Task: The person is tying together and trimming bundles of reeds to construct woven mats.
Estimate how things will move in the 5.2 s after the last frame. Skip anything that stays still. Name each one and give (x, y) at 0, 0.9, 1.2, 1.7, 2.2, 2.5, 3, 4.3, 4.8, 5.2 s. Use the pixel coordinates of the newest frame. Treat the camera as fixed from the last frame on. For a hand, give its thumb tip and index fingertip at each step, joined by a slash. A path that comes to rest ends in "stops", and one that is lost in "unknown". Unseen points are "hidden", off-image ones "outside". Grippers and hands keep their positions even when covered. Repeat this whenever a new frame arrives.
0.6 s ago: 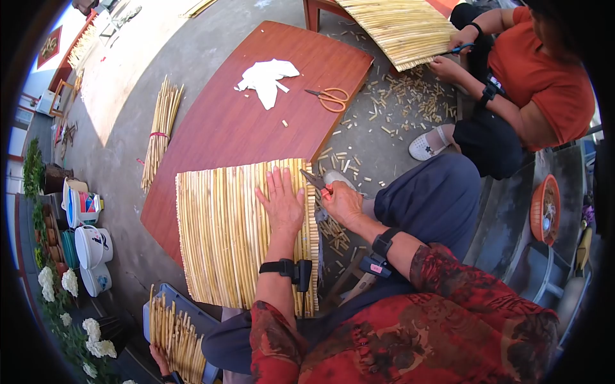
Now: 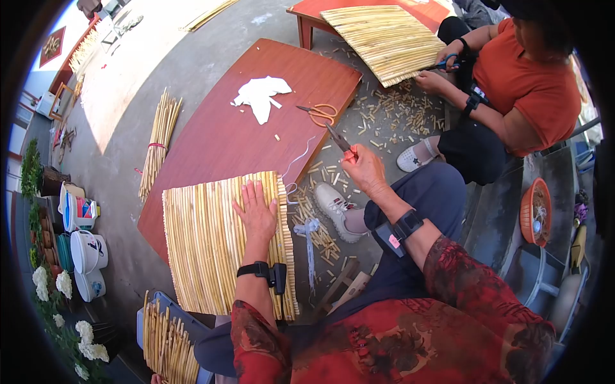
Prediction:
woven reed mat: (228, 246) (224, 252) (222, 248) (222, 250) (220, 272) (222, 281) (213, 264) (182, 282) (187, 284) (188, 292)
red-handled pruning shears: (344, 146) (297, 139) (308, 127) stops
thin white string: (298, 157) (298, 157) (298, 157) (298, 157) (286, 197) (278, 203) (287, 217) (258, 286) (267, 270) (273, 282)
left hand: (277, 200)/(260, 182) (302, 266)/(284, 242) (303, 272)/(277, 250) (287, 271)/(278, 252) (282, 276)/(269, 256) (277, 281)/(265, 260) (241, 298)/(242, 275) (249, 270)/(256, 267) (256, 276)/(248, 263) (251, 297)/(245, 276)
right hand: (345, 167)/(352, 163) (307, 139)/(308, 133) (310, 122)/(312, 120) (284, 161)/(280, 157) (297, 189)/(300, 188) (284, 184)/(284, 185) (290, 196)/(298, 194) (232, 227)/(234, 233) (237, 231)/(239, 237) (255, 234)/(254, 245)

